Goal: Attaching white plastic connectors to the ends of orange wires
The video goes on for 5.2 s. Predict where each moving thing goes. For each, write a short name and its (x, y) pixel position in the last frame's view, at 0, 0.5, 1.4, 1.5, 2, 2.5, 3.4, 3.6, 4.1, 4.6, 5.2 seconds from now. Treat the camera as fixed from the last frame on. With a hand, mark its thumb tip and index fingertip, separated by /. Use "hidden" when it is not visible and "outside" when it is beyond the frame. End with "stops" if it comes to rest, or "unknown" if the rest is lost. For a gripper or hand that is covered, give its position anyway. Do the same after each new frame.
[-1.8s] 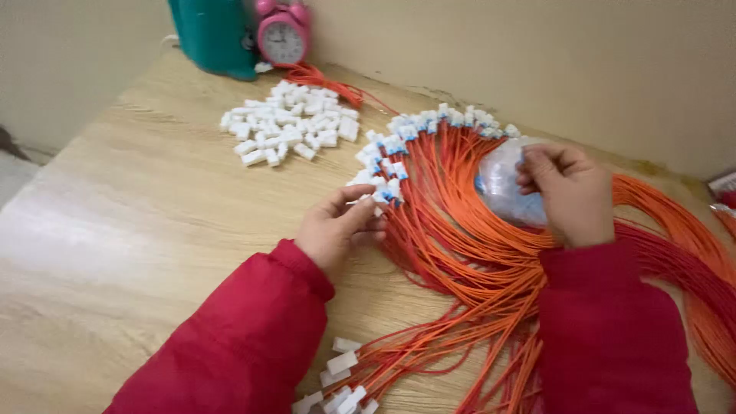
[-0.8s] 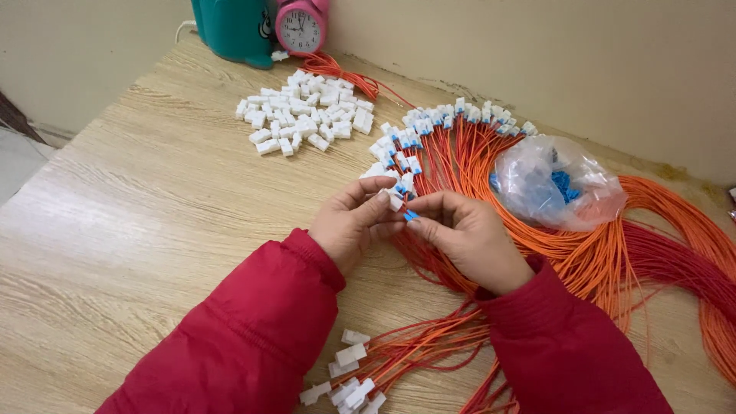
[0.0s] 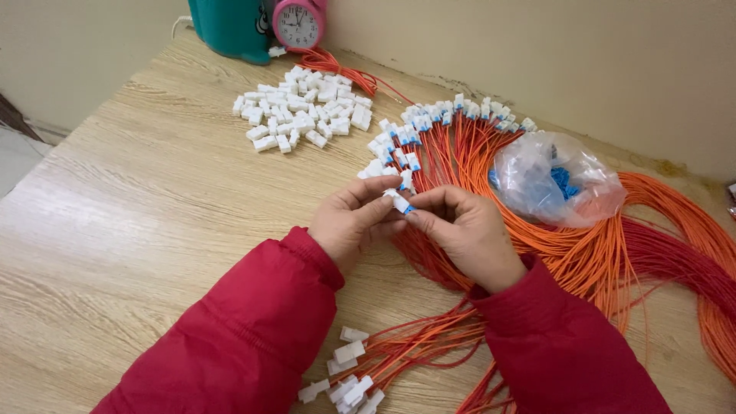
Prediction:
white connector with orange wires: (350, 351) (350, 351) (362, 326) (383, 249) (397, 202) (392, 204) (387, 202) (392, 201) (396, 209) stops
small blue clip: (408, 210) (408, 211) (399, 193) hidden hidden hidden hidden hidden hidden hidden hidden
small blue clip: hidden hidden hidden hidden hidden hidden (561, 161) (566, 156) (470, 188) (409, 220) (405, 220)
left hand: (392, 199)/(397, 181) (400, 203)/(406, 183) (389, 187)/(395, 176) (384, 178)/(406, 190) (395, 202)/(405, 188) (387, 205)/(400, 186) (386, 202)/(390, 189) (386, 202)/(396, 184) (392, 197)/(393, 193) (394, 197)/(395, 200) (398, 200)/(396, 203)
right hand: (406, 215)/(408, 197) (403, 213)/(410, 203) (410, 328)/(415, 308) (416, 284)/(428, 274) (420, 248)/(426, 241) (574, 178)/(569, 171) (556, 166)/(566, 172) (565, 161)/(573, 161) (471, 189)/(470, 172) (411, 226)/(409, 223) (415, 229)/(406, 232)

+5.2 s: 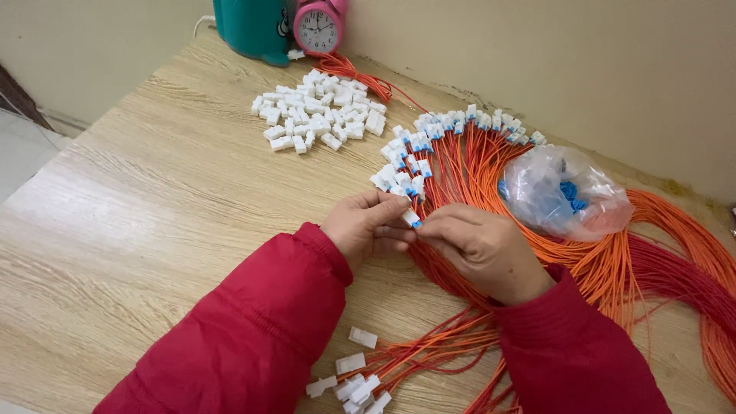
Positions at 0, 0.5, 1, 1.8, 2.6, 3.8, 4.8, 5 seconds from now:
white connector with orange wires: (411, 217) (412, 219) (414, 217) (413, 219) (403, 198) hidden hidden hidden
white connector with orange wires: hidden hidden hidden (364, 390) (361, 372) (399, 193) stops
small blue clip: hidden hidden hidden hidden hidden hidden (572, 165) (542, 167)
left hand: (408, 205)/(406, 208) (410, 204)/(407, 209) (408, 204)/(408, 205) (409, 206)/(410, 205) (401, 199)/(406, 182) (394, 194)/(405, 181) stops
right hand: (426, 234)/(417, 236) (428, 234)/(417, 237) (426, 226)/(425, 213) (423, 225)/(422, 204) (409, 361)/(413, 341) (557, 203)/(555, 202) (576, 171)/(588, 165) (545, 174)/(546, 155)

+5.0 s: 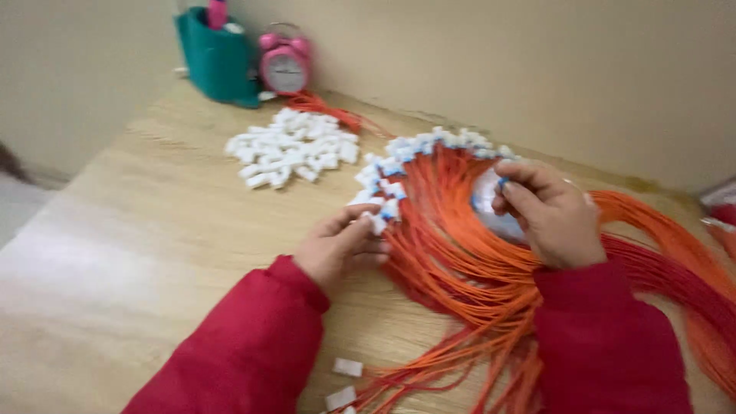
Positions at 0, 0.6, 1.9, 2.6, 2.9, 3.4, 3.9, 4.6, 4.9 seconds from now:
white connector with orange wires: (347, 367) (347, 367) (347, 367) (347, 367) (347, 367) (347, 367) (347, 367) (347, 367) (375, 254)
small blue clip: (503, 182) (390, 241) (388, 239) (393, 235) (392, 236) (393, 236) (391, 239) hidden hidden
left hand: (368, 219)/(378, 210) (378, 219)/(382, 221) (377, 220)/(380, 218) (376, 223)/(381, 216) (375, 221)/(381, 216) (377, 225)/(384, 220) (383, 229)/(386, 222) (370, 213)/(368, 190) (370, 211)/(385, 212)
right hand: (505, 188)/(504, 170) (394, 243)/(390, 240) (384, 247)/(385, 245) (390, 242)/(395, 216) (388, 243)/(391, 219) (388, 243)/(395, 223) (389, 243)/(394, 238) (393, 390)/(395, 365) (397, 290)/(402, 285)

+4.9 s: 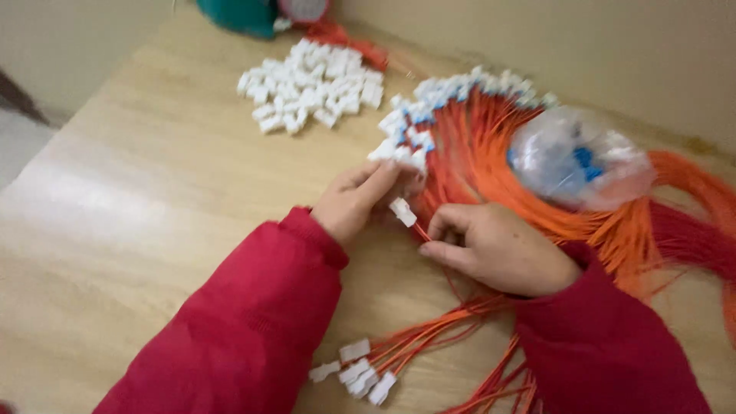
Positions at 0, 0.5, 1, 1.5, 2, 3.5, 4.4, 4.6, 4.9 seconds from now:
white connector with orange wires: (403, 212) (414, 189) (403, 193) (401, 191) (402, 194) (410, 191) stops
left hand: (399, 163)/(414, 164) (406, 189)/(417, 170) (401, 194)/(406, 175) (402, 189)/(405, 170) (403, 194)/(408, 174) (410, 189)/(413, 173) (404, 182)/(412, 169) stops
right hand: (424, 252)/(429, 246) (438, 222)/(435, 218) (575, 176)/(576, 167) (569, 182)/(574, 180) (600, 164)/(600, 160) (423, 212)/(424, 215) (421, 208)/(424, 197) (422, 205)/(426, 195) (418, 201)/(423, 191)

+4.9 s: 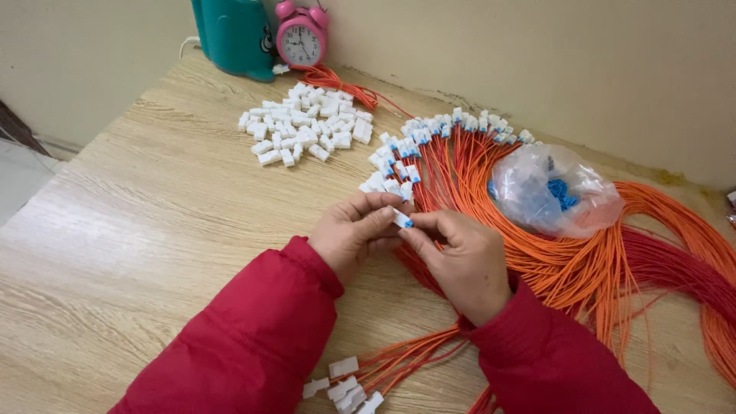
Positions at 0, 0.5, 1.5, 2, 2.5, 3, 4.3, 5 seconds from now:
white connector with orange wires: (343, 367) (343, 367) (354, 281) (382, 228) (379, 219) (384, 218) (398, 220) (401, 221)
right hand: (405, 226)/(409, 217) (404, 228)/(408, 214) (387, 304)/(401, 296) (430, 226)/(426, 222) (550, 207)/(553, 200) (558, 209)/(556, 204) (419, 242)/(414, 241) (412, 239)/(409, 240)

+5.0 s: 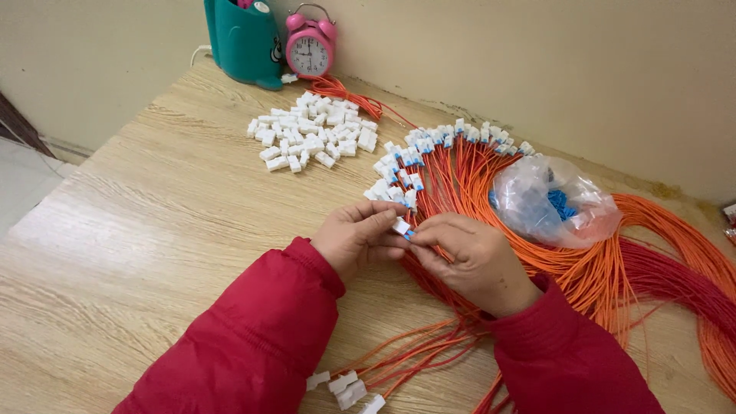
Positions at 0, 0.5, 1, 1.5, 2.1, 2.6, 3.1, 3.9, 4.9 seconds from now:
white connector with orange wires: (401, 227) (403, 226) (401, 224) (403, 224) (403, 221) (419, 221) stops
white connector with orange wires: (343, 382) (343, 382) (343, 382) (343, 382) (343, 382) (343, 382) (365, 241) (380, 198) (389, 210)
small blue clip: (408, 235) (412, 233) (411, 230) (409, 230) (410, 230) (424, 226) (424, 226) hidden hidden
left hand: (394, 215)/(403, 212) (396, 216)/(404, 210) (394, 215)/(400, 208) (396, 217)/(401, 209) (394, 214)/(402, 204) (399, 215)/(409, 208) (366, 181)/(399, 202) (377, 205)/(381, 188) (372, 200)/(383, 200)
right hand: (413, 245)/(409, 245) (416, 241)/(414, 229) (417, 239)/(413, 224) (411, 235)/(406, 224) (407, 276)/(407, 258) (385, 346)/(394, 341) (430, 256)/(434, 262) (556, 204)/(553, 200) (584, 181)/(580, 188)

